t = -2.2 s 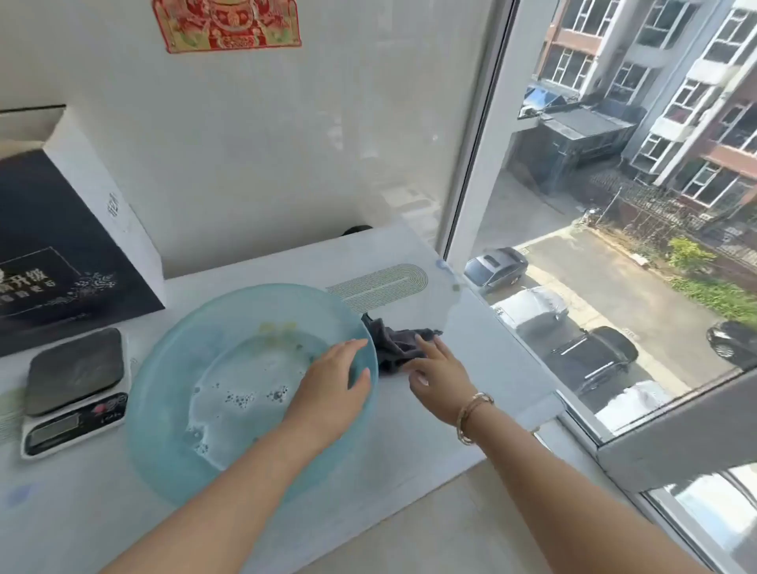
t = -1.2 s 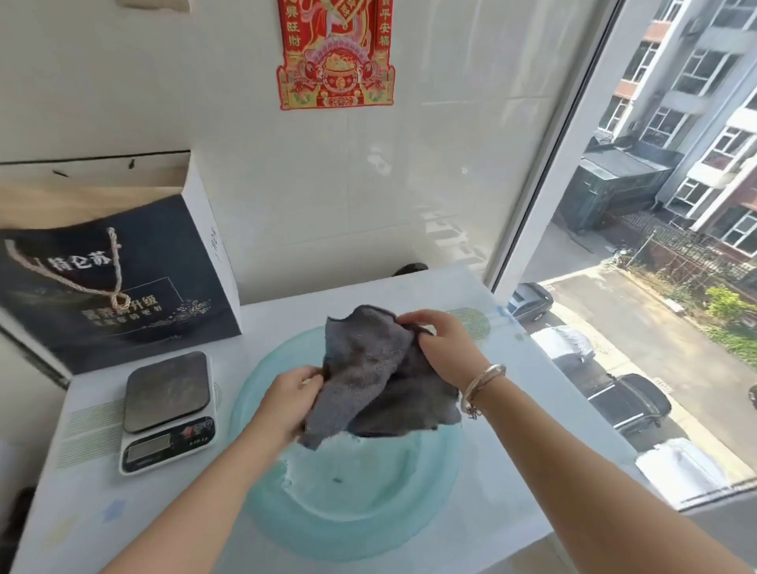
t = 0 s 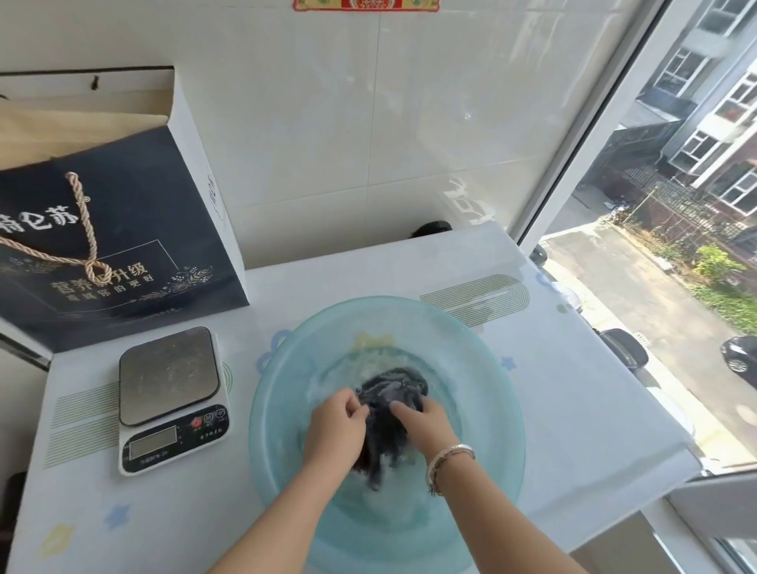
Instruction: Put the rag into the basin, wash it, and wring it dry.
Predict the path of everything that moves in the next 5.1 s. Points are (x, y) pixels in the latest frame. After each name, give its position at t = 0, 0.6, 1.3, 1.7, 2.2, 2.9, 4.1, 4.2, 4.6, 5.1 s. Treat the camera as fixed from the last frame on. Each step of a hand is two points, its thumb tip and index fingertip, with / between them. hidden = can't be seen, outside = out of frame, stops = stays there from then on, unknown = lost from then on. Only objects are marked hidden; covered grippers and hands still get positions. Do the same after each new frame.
dark gray rag: (384, 417) (376, 421) (388, 442) (376, 422) (387, 432) (427, 399) (394, 422) (390, 422) (406, 408) (404, 413)
left hand: (362, 401)/(356, 414) (363, 396)/(332, 388) (370, 392)/(369, 408) (372, 383)/(366, 392) (367, 397)/(350, 396) (390, 410)/(395, 402) (367, 408)/(369, 414) (368, 418)/(373, 425) (399, 411)/(402, 364) (370, 402)/(404, 395)
right hand: (392, 404)/(393, 404) (405, 400)/(416, 389) (393, 381)/(408, 390) (382, 387)/(381, 399) (398, 398)/(416, 401) (467, 390)/(457, 376) (396, 443)/(410, 448) (397, 423)/(408, 421) (400, 433)/(400, 433) (379, 452)/(401, 438)

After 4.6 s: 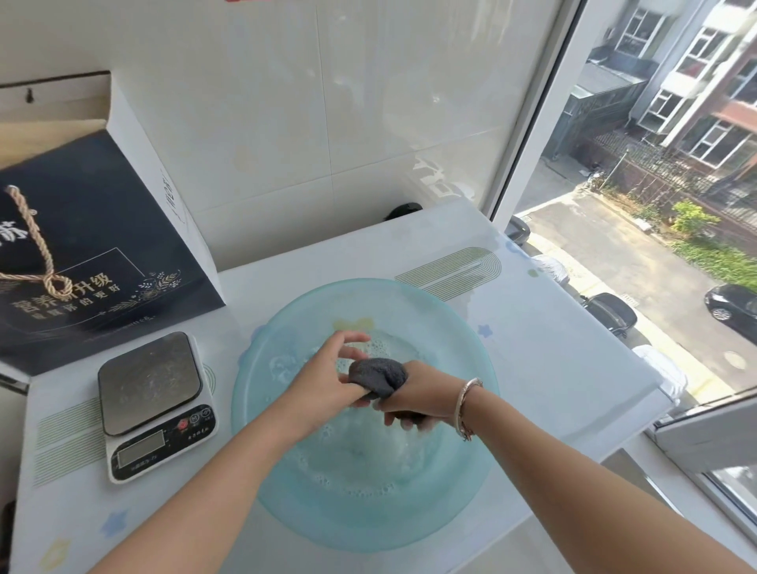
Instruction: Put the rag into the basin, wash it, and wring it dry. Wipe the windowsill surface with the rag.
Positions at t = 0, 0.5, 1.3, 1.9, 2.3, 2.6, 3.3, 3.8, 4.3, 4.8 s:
dark gray rag: (382, 381) (380, 386) (393, 383) (384, 369) (385, 387) (380, 380) (382, 390) (372, 389) (412, 329) (660, 323)
left hand: (375, 384)/(373, 340) (348, 381)/(379, 369) (406, 402)/(393, 392) (361, 380)/(398, 358) (371, 376)/(377, 373) (386, 404)/(382, 399) (382, 401)/(379, 415) (377, 403)/(372, 408) (404, 310)/(399, 300) (661, 281)/(628, 272)
right hand: (380, 406)/(380, 406) (360, 425)/(378, 409) (401, 375)/(397, 370) (379, 425)/(397, 400) (396, 376)/(389, 381) (405, 377)/(404, 374) (401, 375)/(392, 376) (375, 373)/(369, 365) (398, 329)/(412, 319) (693, 318)/(684, 290)

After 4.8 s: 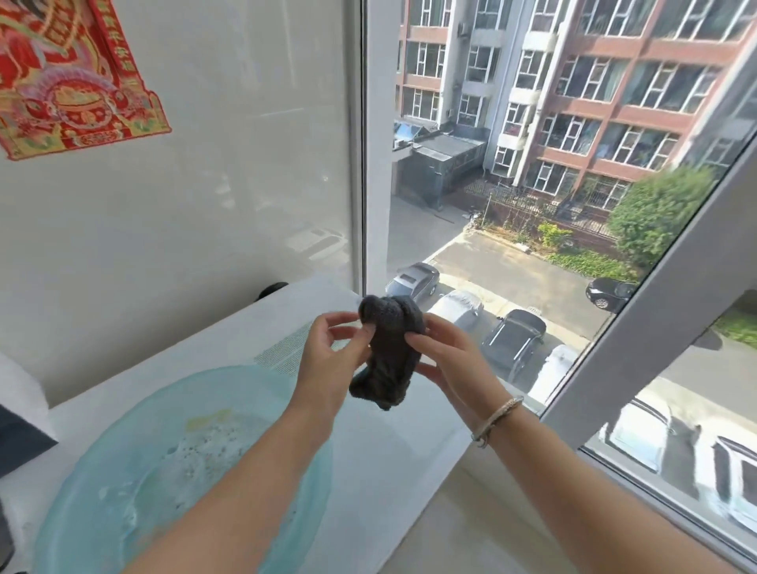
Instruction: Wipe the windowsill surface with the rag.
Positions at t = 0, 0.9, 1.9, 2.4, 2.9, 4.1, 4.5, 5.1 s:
dark gray rag: (388, 350) (505, 313) (474, 327) (442, 332) (412, 356) (375, 340) (385, 346) (358, 327)
left hand: (374, 321)/(362, 317) (484, 288)/(481, 293) (462, 308)/(458, 301) (411, 345)/(410, 341) (405, 368)/(405, 361) (401, 364)/(392, 358) stops
right hand: (409, 340)/(395, 322) (543, 298)/(540, 287) (477, 324)/(478, 320) (446, 324)/(453, 323) (409, 353)/(413, 351) (371, 340)/(362, 333) (381, 345)/(370, 339) (358, 328)/(346, 322)

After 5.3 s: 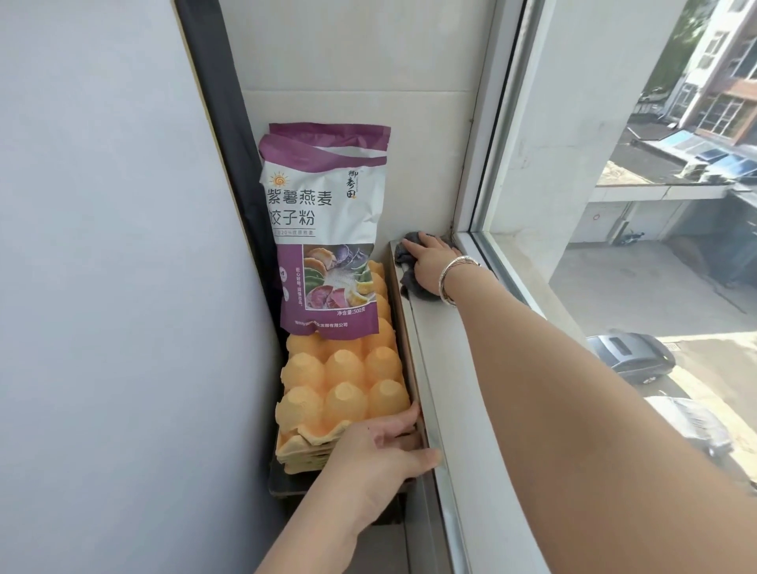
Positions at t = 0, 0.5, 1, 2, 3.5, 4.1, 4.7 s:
dark gray rag: (422, 266) (420, 264) (424, 287) (462, 390) outside hidden outside
left hand: (436, 464)/(427, 408) (437, 467)/(430, 410) (439, 464)/(434, 403) (407, 505)/(430, 440) outside outside outside
right hand: (413, 268)/(405, 239) (412, 267)/(405, 239) (413, 288)/(401, 257) (469, 392)/(422, 347) outside outside outside

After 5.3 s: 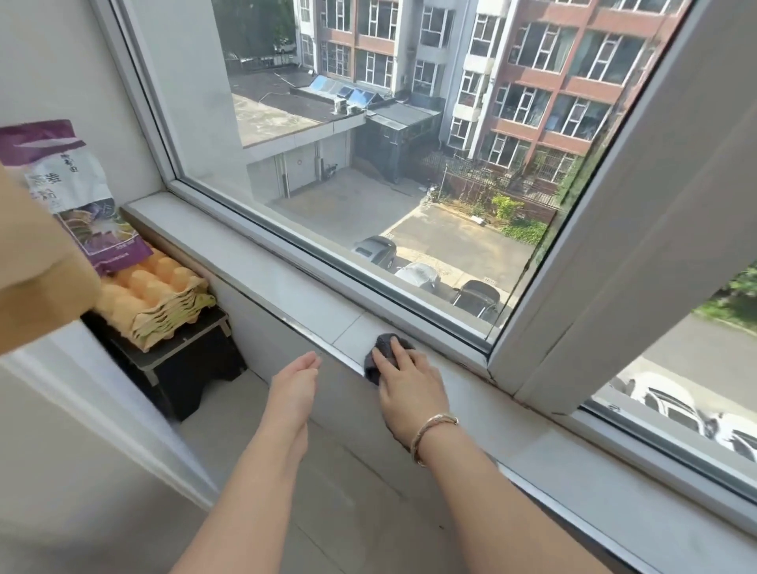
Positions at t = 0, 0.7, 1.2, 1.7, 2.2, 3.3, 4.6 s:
dark gray rag: (389, 362) (420, 394) (415, 376) (590, 497) (486, 424) (584, 485) outside
left hand: (316, 370)/(317, 351) (326, 376)/(321, 355) (371, 376)/(331, 358) (425, 405)/(358, 376) (435, 411)/(366, 383) (498, 461)/(426, 426) outside
right hand: (382, 372)/(374, 343) (393, 391)/(389, 353) (392, 367)/(386, 335) (579, 485)/(545, 430) (467, 417)/(455, 380) (568, 485)/(543, 435) outside

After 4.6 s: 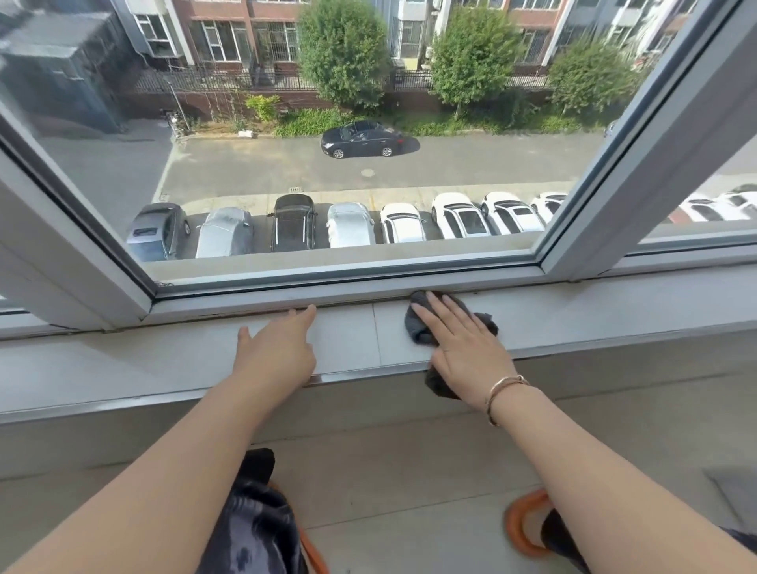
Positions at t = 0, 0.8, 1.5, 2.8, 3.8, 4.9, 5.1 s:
dark gray rag: (445, 338) (527, 329) (549, 329) (704, 312) (697, 314) outside outside
left hand: (298, 339)/(310, 296) (372, 325)/(387, 287) (449, 316)/(468, 282) (643, 333)/(634, 282) (693, 343)/(665, 280) outside outside
right hand: (439, 346)/(416, 299) (526, 336)/(493, 292) (540, 331)/(522, 289) (695, 301)/(679, 270) (690, 302)/(686, 271) outside outside

